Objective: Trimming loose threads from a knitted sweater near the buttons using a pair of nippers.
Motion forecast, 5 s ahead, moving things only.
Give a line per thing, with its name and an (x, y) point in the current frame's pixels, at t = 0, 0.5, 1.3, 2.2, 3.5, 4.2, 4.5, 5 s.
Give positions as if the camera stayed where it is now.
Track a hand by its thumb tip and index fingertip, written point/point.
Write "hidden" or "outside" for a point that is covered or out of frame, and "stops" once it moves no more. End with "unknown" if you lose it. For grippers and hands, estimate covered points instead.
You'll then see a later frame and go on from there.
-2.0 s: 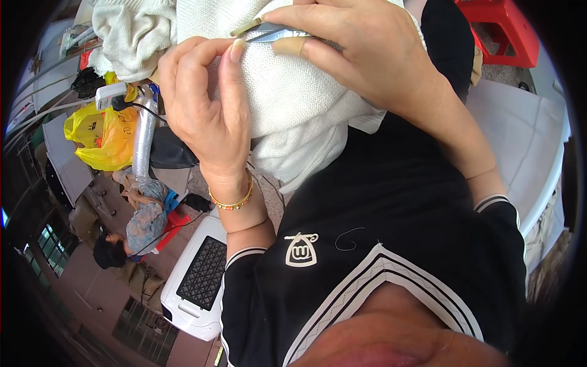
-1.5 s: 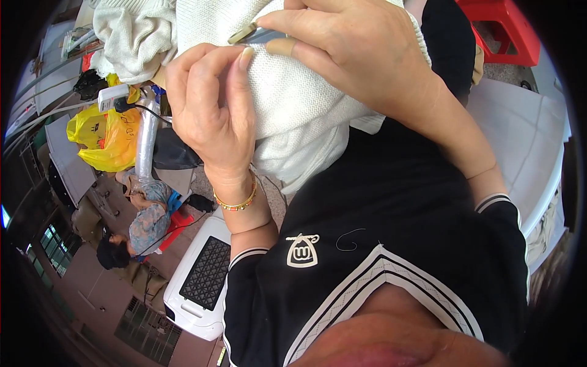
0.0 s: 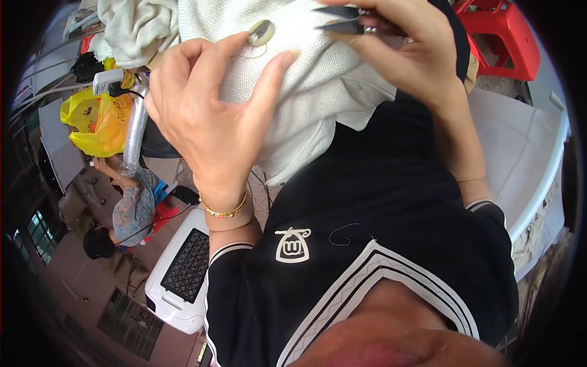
white knitted sweater with buttons: (298, 83) (295, 83) (310, 79) (335, 89) (332, 92) (276, 85) (285, 80) (306, 73)
metal thread nippers: (358, 22) (309, 29) (326, 25) (351, 22) (332, 30) (328, 27) (382, 15) (403, 25)
left hand: (269, 62)/(241, 42) (272, 59)/(240, 44) (269, 39)/(259, 43) (290, 32)/(281, 34) (284, 39)/(275, 37) (179, 99)/(184, 79) (187, 88)/(172, 79) (249, 54)/(245, 37)
right hand: (360, 30)/outside (302, 36)/(265, 17) (319, 31)/(295, 11) (348, 36)/(337, 6) (336, 44)/(339, 24) (303, 48)/outside (356, 32)/(351, 7) (390, 32)/(368, 10)

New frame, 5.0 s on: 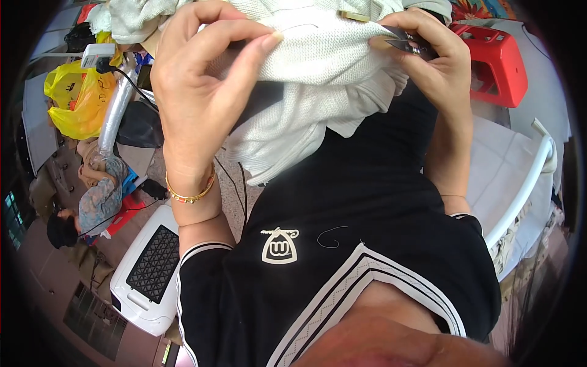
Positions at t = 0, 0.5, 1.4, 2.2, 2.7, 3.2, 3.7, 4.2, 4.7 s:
white knitted sweater with buttons: (312, 73) (301, 72) (294, 83) (283, 76) (281, 72) (278, 70) (263, 66) (290, 65) (288, 67)
metal thread nippers: (410, 43) (406, 37) (368, 56) (293, 21) (287, 26) (276, 15) (237, 11) (278, 4) (278, 6)
left hand: (261, 45)/(262, 26) (236, 69)/(216, 52) (223, 69)/(212, 64) (203, 35)/(192, 33) (217, 20)/(201, 18) (203, 15)/(197, 6) (207, 13)/(203, 4) (214, 14)/(215, 3) (221, 12)/(225, 0)
right hand: (396, 48)/(381, 25) (382, 41)/(373, 4) (340, 53)/(327, 26) (275, 35)/(240, 16) (290, 48)/(275, 2) (285, 34)/outside (240, 20)/outside (294, 18)/outside (293, 22)/(262, 2)

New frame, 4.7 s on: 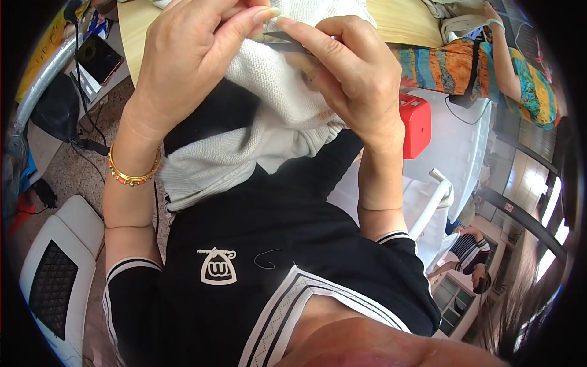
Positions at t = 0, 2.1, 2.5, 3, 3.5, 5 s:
white knitted sweater with buttons: (271, 101) (299, 112) (269, 119) (245, 138) (257, 124) (263, 129)
metal thread nippers: (293, 43) hidden hidden (270, 95) (288, 62) (301, 59)
left hand: (247, 18)/(254, 9) (119, 199)/(120, 150) (205, 108)/(213, 80) (210, 92)/(199, 70) (220, 77)/(214, 59) (228, 75)/(221, 61)
right hand: (292, 62)/(287, 33) (373, 52)/(376, 45) (361, 54)/(369, 27) (259, 80)/(247, 56) (257, 67)/(243, 40) (265, 53)/(246, 67)

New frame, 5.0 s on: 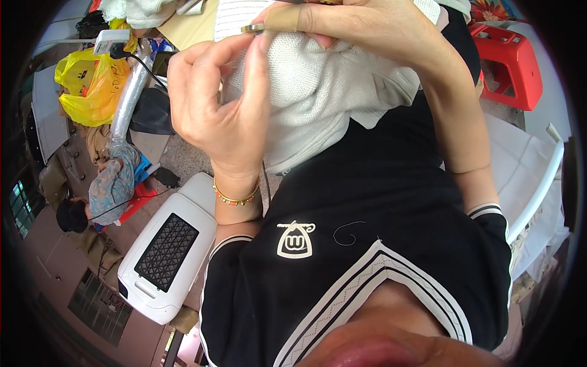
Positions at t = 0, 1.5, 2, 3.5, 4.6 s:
white knitted sweater with buttons: (316, 83) (292, 97) (293, 89) (313, 96) (306, 90)
metal thread nippers: (316, 2) (262, 39) (269, 22) (322, 70) (332, 34)
left hand: (265, 44)/(245, 38) (236, 49)/(223, 51) (216, 62)/(206, 59) (245, 70)/(235, 43) (232, 60)/(225, 56)
right hand: (270, 14)/(269, 33) (291, 51)/(287, 33) (286, 33)/(289, 13) (319, 62)/(272, 45) (290, 46)/(270, 30)

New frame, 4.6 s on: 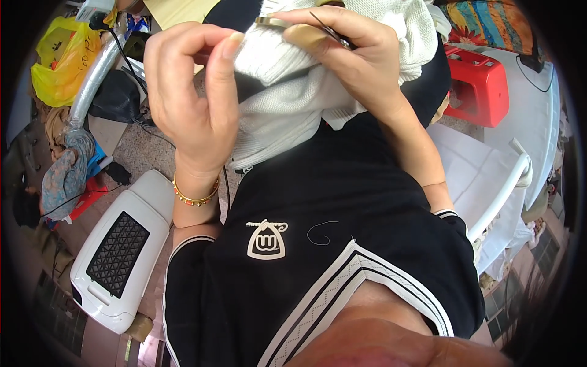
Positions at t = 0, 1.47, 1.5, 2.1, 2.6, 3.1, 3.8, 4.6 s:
white knitted sweater with buttons: (298, 83) (304, 94) (305, 94) (316, 87) (324, 86) (319, 90) (358, 23) (309, 48)
metal thread nippers: (335, 34) (328, 54) (329, 54) (347, 34) (348, 28) (335, 33) (320, 61) (410, 40)
left hand: (229, 38)/(224, 31) (255, 18)/(240, 10) (253, 16)/(238, 9) outside (271, 6)/outside (273, 28)/(253, 12) (255, 60)/(246, 29) (109, 38)/(106, 29)
right hand: (288, 37)/(275, 17) (313, 49)/(335, 19) (314, 52)/(337, 23) (329, 36)/(355, 8) (340, 41)/(352, 5) (336, 46)/(335, 23) (316, 80)/(318, 38) (392, 40)/(397, 14)

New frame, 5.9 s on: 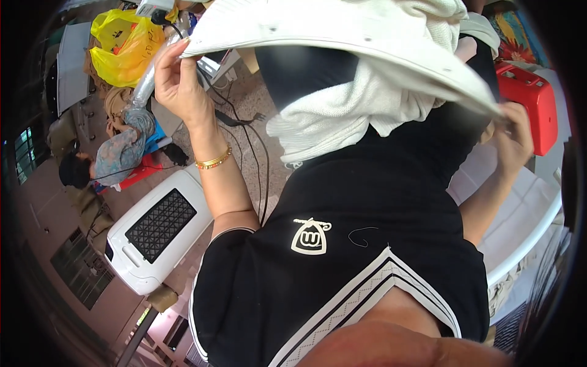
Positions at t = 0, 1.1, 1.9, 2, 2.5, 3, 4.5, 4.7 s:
white knitted sweater with buttons: (358, 60) (366, 72) (376, 79) (386, 79) (366, 42) (363, 30) hidden hidden
metal thread nippers: hidden (489, 96) (458, 94) (453, 94) (428, 94) (426, 84) (458, 93) (454, 89)
left hand: (188, 51)/(179, 43) (294, 49)/(277, 24) (251, 37)/(242, 36) (339, 64)/(350, 60) (396, 76)/(414, 56) (395, 75)/(419, 47) unknown
right hand: (494, 113)/(499, 104) (475, 91)/(479, 72) (470, 100)/(476, 86) (467, 104)/(478, 87) (426, 99)/(440, 88) (426, 90)/(436, 79) (450, 89)/(459, 81) (446, 88)/(454, 80)

